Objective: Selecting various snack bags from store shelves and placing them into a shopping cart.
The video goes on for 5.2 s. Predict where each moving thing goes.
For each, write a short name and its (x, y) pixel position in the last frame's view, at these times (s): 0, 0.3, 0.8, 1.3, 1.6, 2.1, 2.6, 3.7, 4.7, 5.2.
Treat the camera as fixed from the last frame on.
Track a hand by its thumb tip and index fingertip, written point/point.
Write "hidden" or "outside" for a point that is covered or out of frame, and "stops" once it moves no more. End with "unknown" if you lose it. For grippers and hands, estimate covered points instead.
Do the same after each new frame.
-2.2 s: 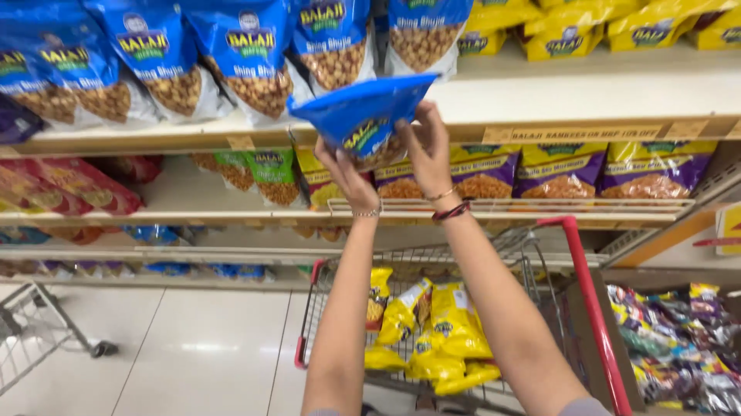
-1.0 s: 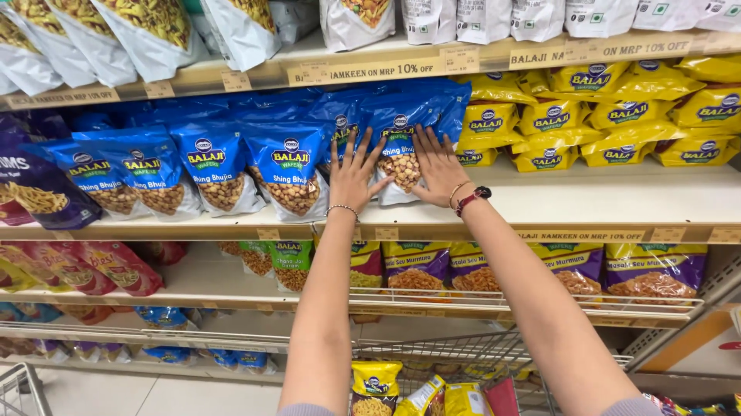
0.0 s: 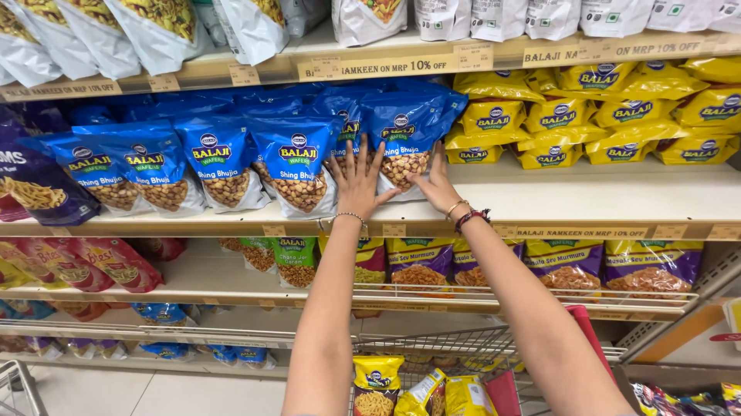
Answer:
blue Balaji peanut snack bag: (402, 144) (413, 184) stops
yellow Balaji Farali Chevdo bag: (465, 396) (465, 396) (465, 396) (479, 400) (482, 408) (486, 398) (491, 400) (487, 334) (552, 189) (482, 156)
left hand: (402, 192)/(381, 143) (398, 215)/(387, 188) (429, 330)/(426, 308) outside/(447, 409) outside (455, 392)/(465, 383) (463, 395)/(468, 391) (457, 328)/(454, 316) (482, 183)/(462, 167) (442, 165)/(416, 155)
right hand: (408, 176)/(440, 139) (430, 196)/(451, 164) (462, 329)/(480, 306) outside/(506, 408) outside outside/(503, 404) outside/(511, 411) (505, 346)/(506, 336) (549, 185)/(551, 175) (499, 165)/(506, 148)

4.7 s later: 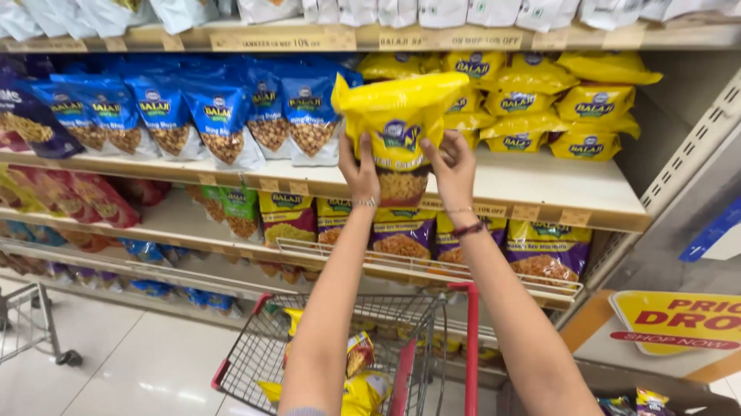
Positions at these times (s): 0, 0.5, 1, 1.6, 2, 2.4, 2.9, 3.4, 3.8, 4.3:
yellow Balaji Farali Chevdo bag: (398, 136) (390, 118) (392, 113) (389, 107) (369, 103) stops
yellow Balaji Farali Chevdo bag: (368, 393) (368, 393) (368, 393) (368, 393) (368, 393) (368, 393) (332, 382) (348, 385) (347, 372) (329, 350)
left hand: (364, 133)/(357, 119) (364, 125)/(351, 116) (376, 142)/(358, 116) (369, 141)/(358, 124) (353, 206)/(349, 189) (322, 317)/(316, 302) (308, 384)/(300, 365) (328, 391)/(331, 375) (328, 383)/(329, 375) (311, 352)/(301, 350)
right hand: (424, 143)/(432, 136) (411, 131)/(424, 117) (404, 163)/(428, 120) (404, 160)/(427, 115) (384, 205)/(389, 176) (353, 309)/(355, 284) (354, 376)/(346, 356) (366, 393)/(358, 368) (366, 378)/(357, 360) (355, 348)/(355, 339)

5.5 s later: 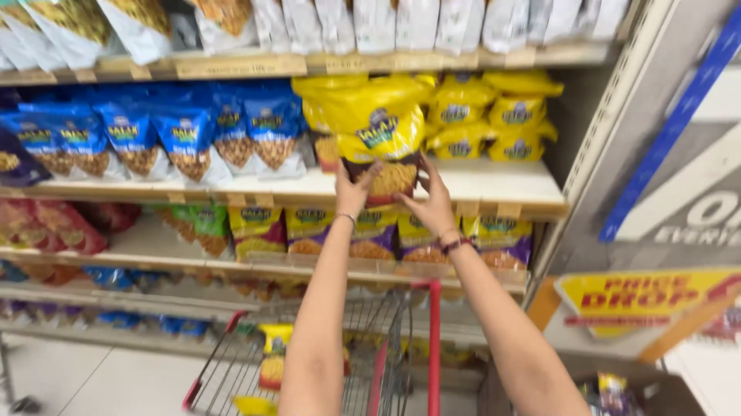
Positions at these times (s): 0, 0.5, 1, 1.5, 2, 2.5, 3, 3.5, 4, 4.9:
yellow Balaji Farali Chevdo bag: (380, 136) (399, 112) stops
yellow Balaji Farali Chevdo bag: outside outside outside outside outside (323, 408) (326, 404) (312, 351) (310, 273) (473, 127)
left hand: (381, 165)/(359, 150) (401, 156)/(360, 131) (396, 153)/(370, 129) (362, 183)/(351, 166) (315, 330)/(303, 314) outside/(313, 405) outside/(312, 413) (295, 365)/(291, 359) (286, 253)/(286, 251) (459, 171)/(439, 137)
right hand: (394, 195)/(423, 151) (408, 164)/(435, 125) (406, 161)/(433, 127) (393, 185)/(408, 156) (348, 305)/(346, 279) outside/(340, 406) (346, 407)/(345, 403) (335, 344)/(336, 336) (330, 300)/(339, 265) (471, 173)/(507, 144)

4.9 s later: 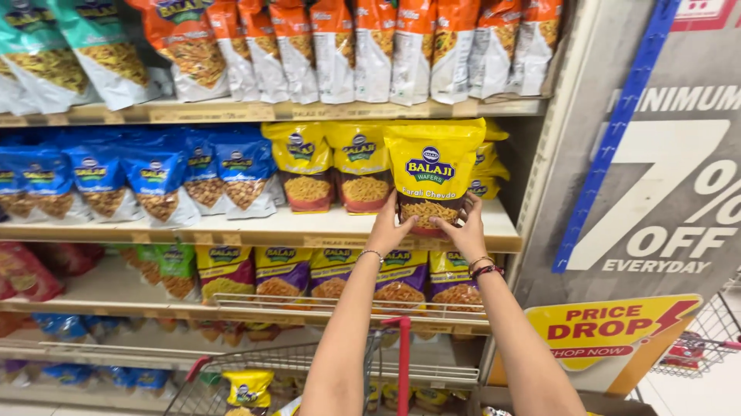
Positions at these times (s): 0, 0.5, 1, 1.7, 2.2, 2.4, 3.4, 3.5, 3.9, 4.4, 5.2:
yellow Balaji Farali Chevdo bag: (431, 176) (445, 155) (440, 155) (448, 142) stops
yellow Balaji Farali Chevdo bag: (274, 414) (274, 414) (274, 414) (274, 414) (274, 414) (274, 414) outside outside outside (303, 414) (317, 284)
left hand: (419, 216)/(401, 184) (430, 192)/(410, 171) (423, 186)/(403, 170) (377, 235)/(372, 219) (279, 386)/(264, 373) outside outside outside outside outside (294, 311)/(292, 308)
right hand: (431, 219)/(464, 192) (445, 195)/(469, 178) (437, 186)/(456, 172) (400, 226)/(415, 199) (319, 363)/(320, 332) (310, 405)/(311, 371) outside/(298, 414) outside outside/(301, 406) (329, 401)/(329, 399) (347, 298)/(345, 293)

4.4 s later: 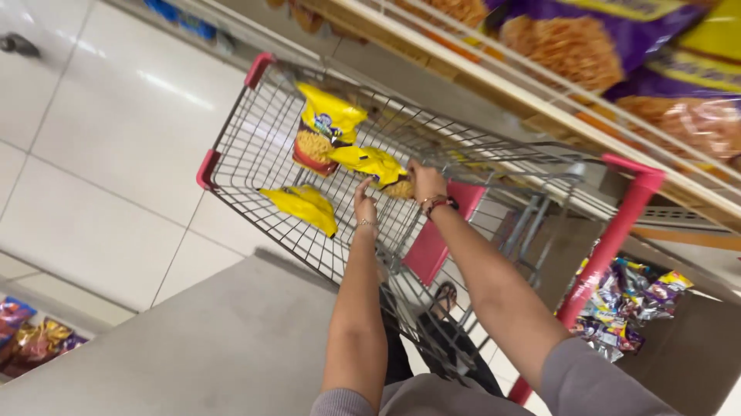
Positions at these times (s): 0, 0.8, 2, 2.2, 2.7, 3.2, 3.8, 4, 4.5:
yellow Balaji Farali Chevdo bag: (376, 169) (462, 19) hidden hidden hidden hidden outside stops
left hand: (374, 200)/(371, 176) (416, 105)/(411, 84) unknown
right hand: (410, 170)/(411, 167) (541, 102)/(541, 85) unknown

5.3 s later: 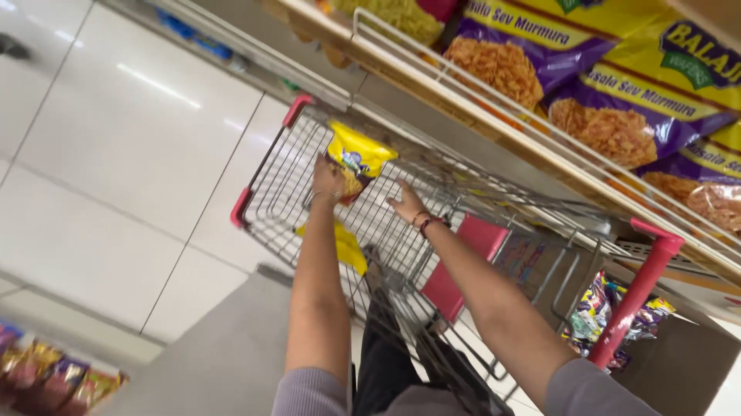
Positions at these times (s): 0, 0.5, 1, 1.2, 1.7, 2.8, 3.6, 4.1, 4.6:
yellow Balaji Farali Chevdo bag: (355, 162) (367, 179) (402, 188) (429, 178) (677, 163) hidden hidden outside hidden
left hand: (340, 168)/(319, 148) (338, 170)/(335, 164) (379, 178)/(376, 163) (401, 172)/(394, 161) (620, 169)/(603, 139) unknown
right hand: (386, 198)/(398, 176) (385, 183)/(390, 178) (435, 189)/(436, 183) (468, 180)/(473, 173) outside unknown

